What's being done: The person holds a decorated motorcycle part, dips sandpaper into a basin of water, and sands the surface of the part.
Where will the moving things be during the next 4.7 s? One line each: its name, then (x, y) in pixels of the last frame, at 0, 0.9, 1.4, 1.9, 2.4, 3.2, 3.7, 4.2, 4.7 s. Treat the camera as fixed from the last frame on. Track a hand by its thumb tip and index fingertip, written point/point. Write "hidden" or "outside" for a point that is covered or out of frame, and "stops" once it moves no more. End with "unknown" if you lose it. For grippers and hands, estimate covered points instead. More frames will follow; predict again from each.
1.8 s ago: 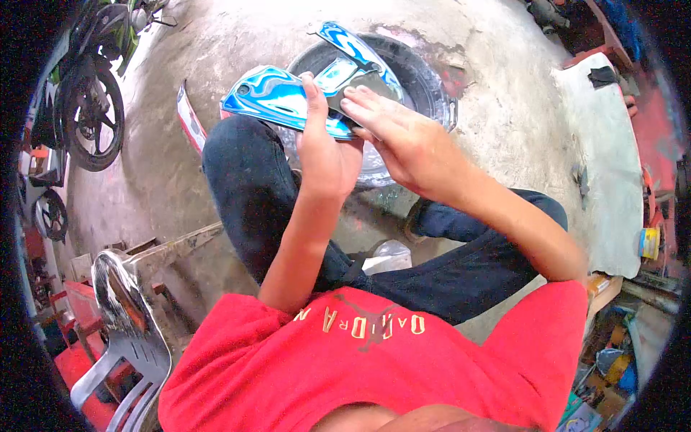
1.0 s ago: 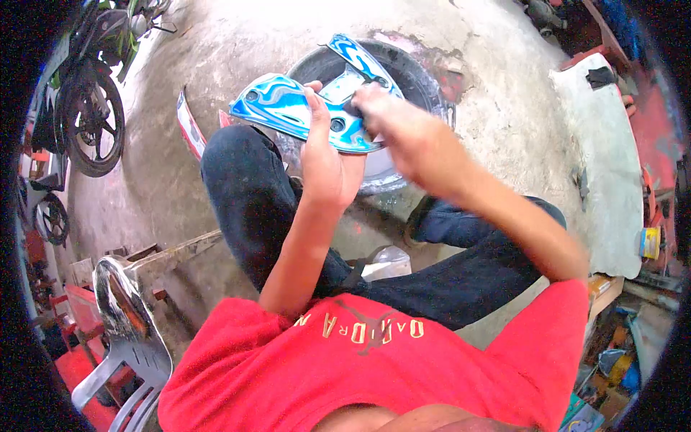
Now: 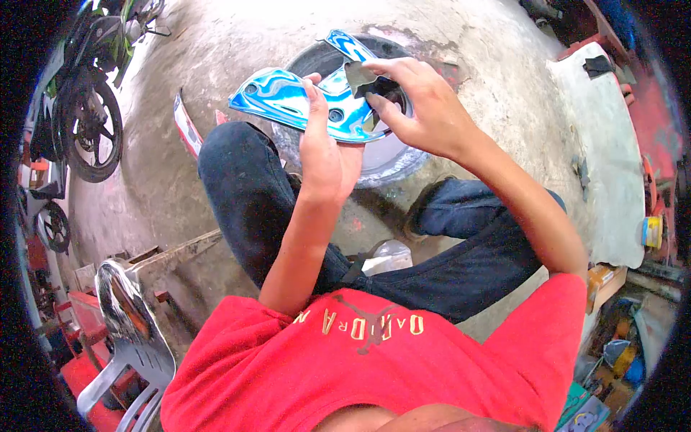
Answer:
blue and white swirl-patterned motorcycle panel: (338, 99) (330, 99) (317, 93) (323, 93) (328, 104) stops
dark gray sandpaper sheet: (369, 82) (387, 62) (343, 114) (346, 118) (379, 78) (375, 73) (351, 131) (352, 106) (368, 76)
left hand: (304, 89)/(322, 72) (297, 85)/(317, 71) (296, 87)/(314, 73) (296, 89)/(313, 77) (297, 88)/(317, 77) (294, 91)/(312, 78) (288, 92)/(313, 76) stops
right hand: (382, 96)/(376, 67) (404, 60)/(402, 56) (379, 121)/(347, 99) (369, 141)/(346, 116) (398, 107)/(370, 79) (397, 98)/(375, 73) (384, 139)/(348, 118) (379, 125)/(352, 103) (390, 99)/(365, 70)

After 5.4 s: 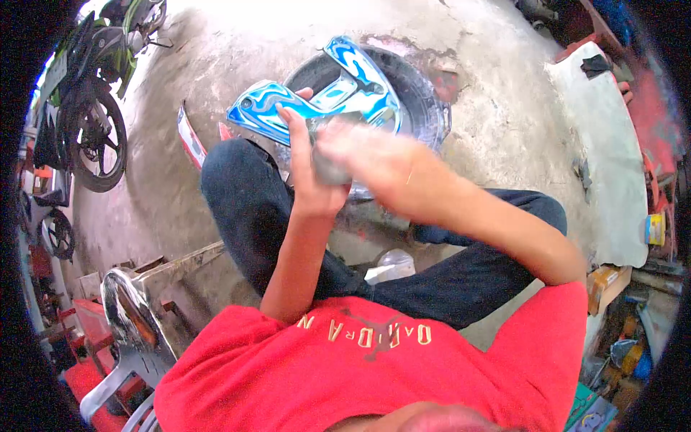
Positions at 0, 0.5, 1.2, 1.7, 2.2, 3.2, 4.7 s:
blue and white swirl-patterned motorcycle panel: (322, 112) (317, 116) (309, 114) (311, 115) (309, 123) (307, 121) (317, 123)
dark gray sandpaper sheet: (334, 148) (344, 115) (358, 93) (431, 34) (350, 102) (342, 136) (355, 103)
left hand: (280, 111)/(313, 93) (276, 111)/(307, 90) (262, 110)/(290, 89) (266, 111)/(292, 91) (267, 115)/(293, 97) (267, 119)/(291, 101) (298, 117)/(289, 100)
right hand: (357, 163)/(330, 140) (364, 131)/(340, 105) (387, 115)/(359, 90) (433, 46)/(425, 43) (374, 128)/(353, 103) (372, 153)/(338, 128) (376, 125)/(355, 105)

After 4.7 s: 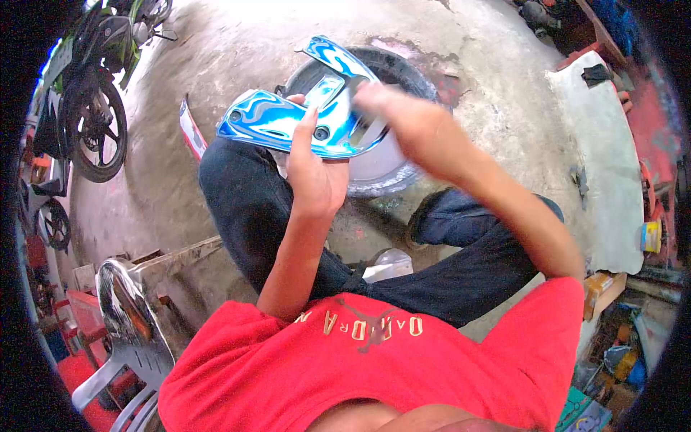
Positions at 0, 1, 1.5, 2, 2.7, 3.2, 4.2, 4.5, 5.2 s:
blue and white swirl-patterned motorcycle panel: (327, 117) (330, 120) (321, 116) (333, 119) (309, 119) (332, 121) (320, 118) stops
dark gray sandpaper sheet: (365, 99) (382, 82) (355, 145) (383, 88) (349, 144) (380, 89) (357, 119) (360, 120) (343, 160)
left hand: (309, 110)/(300, 93) (313, 112)/(312, 92) (304, 105)/(306, 91) (320, 122)/(310, 91) (250, 128)/(300, 94) (260, 127)/(310, 93) (268, 118)/(298, 97) stops
right hand: (384, 122)/(365, 101) (403, 105)/(377, 80) (385, 153)/(348, 134) (413, 104)/(385, 79) (370, 168)/(338, 143) (400, 110)/(378, 81) (382, 137)/(356, 111) (381, 139)/(359, 110) (369, 169)/(338, 144)

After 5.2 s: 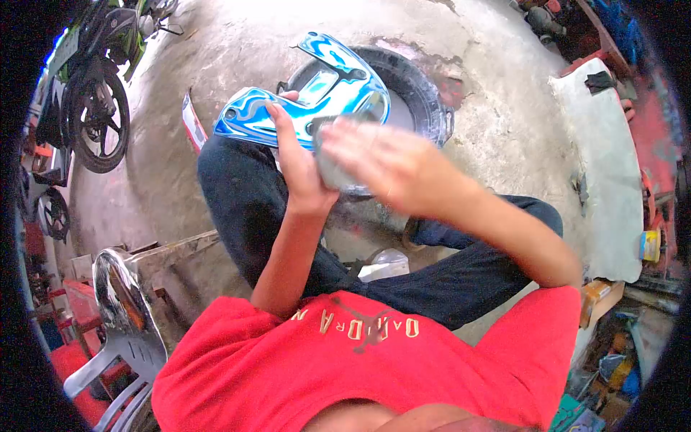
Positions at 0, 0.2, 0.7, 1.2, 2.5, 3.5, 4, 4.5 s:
dark gray sandpaper sheet: (340, 153) (352, 118) (377, 87) (346, 145) (371, 97) (377, 97) (365, 105) (337, 163)
left hand: (267, 109)/(298, 95) (268, 107)/(296, 92) (266, 107)/(294, 91) (277, 107)/(299, 95) (300, 110)/(297, 92) (305, 112)/(303, 92) (306, 111)/(304, 92) (299, 113)/(302, 95)
right hand: (366, 164)/(336, 137) (375, 145)/(358, 114) (395, 108)/(374, 79) (370, 161)/(339, 136) (392, 123)/(371, 94) (396, 123)/(374, 94) (386, 129)/(365, 100) (357, 191)/(328, 165)

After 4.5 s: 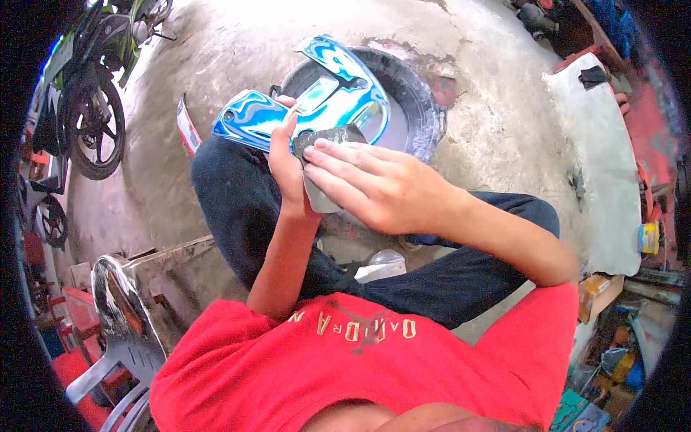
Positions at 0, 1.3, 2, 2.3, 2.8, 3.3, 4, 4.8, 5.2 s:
blue and white swirl-patterned motorcycle panel: (314, 117) (310, 122) (318, 123) (319, 123) (309, 119) (311, 123) (300, 121) (289, 120) (298, 121)
dark gray sandpaper sheet: (327, 164) (345, 124) (370, 79) (370, 84) (338, 140) (348, 124) (419, 64) (378, 128) (370, 142)
left hand: (289, 116)/(292, 98) (284, 116)/(294, 97) (292, 116)/(304, 97) (291, 114)/(303, 97) (287, 118)/(297, 97) (287, 119)/(298, 100) (275, 116)/(284, 97) (271, 114)/(274, 102) (277, 114)/(282, 102)
right hand: (348, 192)/(317, 166) (368, 143)/(340, 121) (389, 96)/(367, 68) (388, 104)/(366, 79) (368, 159)/(333, 138) (376, 144)/(344, 118) (422, 58)/(413, 62) (360, 141)/(359, 138) (371, 141)/(373, 136)

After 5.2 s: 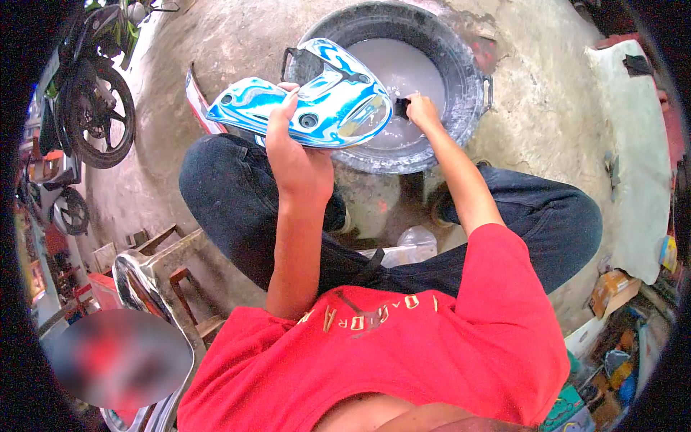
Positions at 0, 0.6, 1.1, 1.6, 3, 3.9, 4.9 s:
blue and white swirl-patterned motorcycle panel: (314, 105) (307, 106) (323, 111) (314, 112) (316, 122) (323, 121) (320, 117)
dark gray sandpaper sheet: (403, 107) (396, 51) (385, 48) (348, 131) (382, 91) (390, 91) (354, 169)
left hand: (286, 99)/(292, 81) (282, 99)/(287, 83) (298, 101)/(301, 81) (295, 109)/(305, 82) (287, 113)/(295, 85) (281, 99)/(300, 92) (295, 108)/(308, 95)
right hand: (404, 107)/(406, 100) (393, 38)/(390, 44) (384, 54)/(399, 32) (388, 159)/(357, 132) (414, 141)/(367, 112) (414, 121)/(386, 87) (388, 181)/(346, 159)

